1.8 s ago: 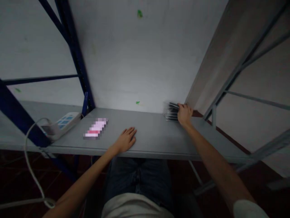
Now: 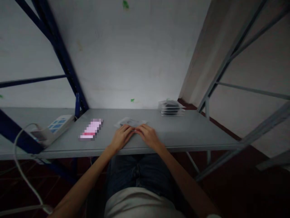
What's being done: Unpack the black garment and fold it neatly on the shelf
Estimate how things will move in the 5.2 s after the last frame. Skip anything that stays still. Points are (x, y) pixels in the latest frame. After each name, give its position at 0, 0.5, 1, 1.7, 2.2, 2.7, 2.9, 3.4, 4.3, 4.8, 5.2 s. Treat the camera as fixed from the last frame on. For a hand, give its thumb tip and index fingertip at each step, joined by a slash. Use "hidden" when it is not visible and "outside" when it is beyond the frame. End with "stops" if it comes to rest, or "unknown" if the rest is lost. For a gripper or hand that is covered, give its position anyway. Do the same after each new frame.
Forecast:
translucent plastic bag: (131, 123) (133, 125) (141, 123) (143, 124) (139, 124) (136, 125) (136, 125) (133, 122) (148, 121) (146, 123) (143, 121)
black garment: hidden hidden (143, 125) (145, 127) (144, 125) (143, 127) (144, 128) (148, 131) (143, 129) stops
left hand: (134, 133)/(136, 130) (136, 133)/(137, 132) (133, 131)/(133, 131) (133, 132)/(134, 131) (137, 135)/(136, 134) (139, 140)/(139, 126) (138, 139)/(138, 127) (135, 134)/(133, 128) (131, 133)/(132, 130) (133, 133)/(131, 131) (132, 129)/(130, 130)
right hand: (136, 132)/(135, 131) (140, 131)/(138, 130) (158, 121)/(156, 122) (157, 125)/(154, 124) (142, 130)/(142, 122) (137, 131)/(139, 127) (141, 131)/(141, 128) (155, 135)/(153, 131) (146, 128)/(145, 129) (135, 134)/(134, 134) (156, 124)/(156, 125)

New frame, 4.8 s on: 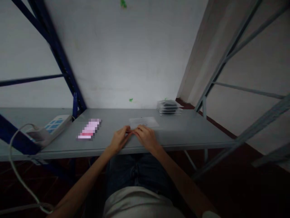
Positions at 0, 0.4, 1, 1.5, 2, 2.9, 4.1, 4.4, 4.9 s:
translucent plastic bag: (144, 122) (141, 121) (172, 125) (181, 128) stops
black garment: (141, 128) (141, 128) (141, 128) (141, 128) (143, 124) (136, 124) (148, 127) (143, 127) (140, 126)
left hand: (131, 132)/(130, 130) (130, 129)/(128, 129) (129, 129)/(129, 126) (130, 131)/(131, 127) (135, 133)/(136, 128) (136, 132)/(130, 119) (130, 127)/(128, 125) (127, 123)/(125, 122) (127, 130)/(129, 122)
right hand: (133, 133)/(132, 133) (154, 123)/(154, 124) (189, 130)/(189, 129) (199, 131)/(198, 128) (149, 126)/(150, 126) (135, 131)/(132, 123) (150, 128)/(153, 130) (140, 121)/(138, 122) (154, 129)/(153, 124)

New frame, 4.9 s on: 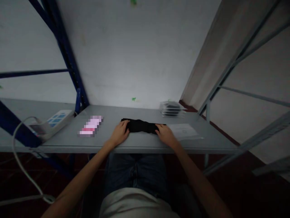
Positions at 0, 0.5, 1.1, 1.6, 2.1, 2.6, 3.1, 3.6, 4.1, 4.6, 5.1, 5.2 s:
black garment: (142, 126) (139, 125) (141, 129) (143, 130) (138, 123) (140, 113) (142, 117) stops
translucent plastic bag: hidden hidden hidden hidden hidden hidden (170, 103) (170, 103) (170, 103) (171, 101) (139, 119) (139, 121)
left hand: (129, 129)/(131, 121) (121, 127)/(123, 123) (121, 141)/(122, 137) (121, 126)/(120, 125) unknown
right hand: (156, 130)/(155, 125) (155, 127)/(152, 123) (162, 147)/(158, 146) (162, 131)/(159, 129) (158, 114)/(157, 113) (156, 109)/(155, 110) (145, 126)/(145, 121) (145, 127)/(146, 121) (175, 109)/(175, 102) (177, 105)/(173, 101) (147, 125)/(141, 119) (147, 126)/(142, 121)

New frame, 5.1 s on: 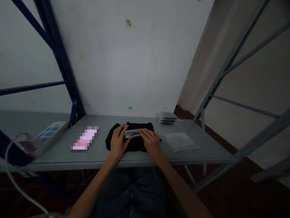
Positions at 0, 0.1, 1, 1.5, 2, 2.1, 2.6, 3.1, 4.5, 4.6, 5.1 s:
translucent plastic bag: (135, 133) (135, 135) (141, 134) (140, 135) (136, 137) (136, 137) (136, 133) (120, 121) (137, 134) (137, 134) (149, 129)
black garment: hidden hidden hidden hidden (141, 141) (141, 143) (141, 139) (147, 132) hidden hidden (144, 135)
left hand: (129, 136)/(129, 127) (130, 138)/(132, 131) (131, 143)/(136, 138) (127, 138)/(130, 134) (130, 141)/(133, 136) (131, 142)/(134, 137) (130, 140)/(132, 134) (113, 131)/(114, 134) (132, 145)/(134, 141) (132, 145)/(134, 143) (131, 141)/(132, 139)
right hand: (143, 137)/(137, 131) (143, 138)/(138, 133) (138, 141)/(137, 141) (155, 133)/(154, 132) (142, 145)/(140, 135) (141, 146)/(139, 137) (149, 138)/(141, 133) (154, 135)/(151, 127) (137, 143)/(132, 142) (136, 143)/(132, 143) (164, 129)/(162, 129)

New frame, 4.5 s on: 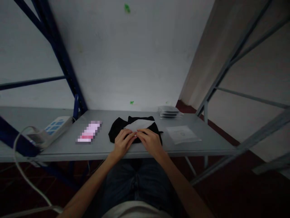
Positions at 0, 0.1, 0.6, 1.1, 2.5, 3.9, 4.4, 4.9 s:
translucent plastic bag: (139, 125) (139, 126) (151, 121) hidden (188, 132) stops
black garment: hidden hidden (146, 126) (146, 126) (146, 126) (131, 125) (140, 128) (137, 127)
left hand: (135, 137)/(136, 133) (134, 137)/(136, 135) (134, 133)/(134, 132) (136, 135)/(137, 132) (135, 134)/(137, 131) (129, 129)/(127, 125) (131, 131)/(130, 129) (119, 124)/(108, 122)
right hand: (139, 135)/(134, 134) (138, 136)/(134, 135) (166, 121)/(164, 121) unknown

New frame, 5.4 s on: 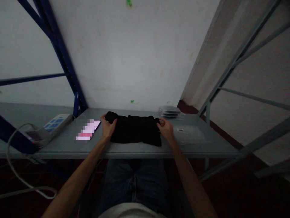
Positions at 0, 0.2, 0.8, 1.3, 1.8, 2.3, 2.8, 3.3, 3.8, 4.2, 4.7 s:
black garment: (135, 124) (135, 127) (135, 131) (135, 132) (135, 132) (137, 132) (138, 131) (139, 130) (135, 130) stops
left hand: (115, 120)/(108, 113) (116, 123)/(111, 117) (115, 135)/(117, 133) (114, 138)/(118, 138) (113, 139)/(115, 139) (129, 128)/(130, 129) (129, 125)/(129, 125) (131, 115)/(131, 113) (116, 130)/(118, 125) (117, 118)/(116, 117) (129, 127)/(130, 125)
right hand: (157, 124)/(158, 120) (157, 128)/(158, 123) (164, 144)/(157, 141) (160, 144)/(156, 142) (162, 146)/(159, 144) (159, 129)/(156, 127) (157, 117)/(157, 117) (154, 116)/(153, 114) (143, 130)/(145, 124) (137, 133)/(144, 124) (136, 136)/(143, 125)

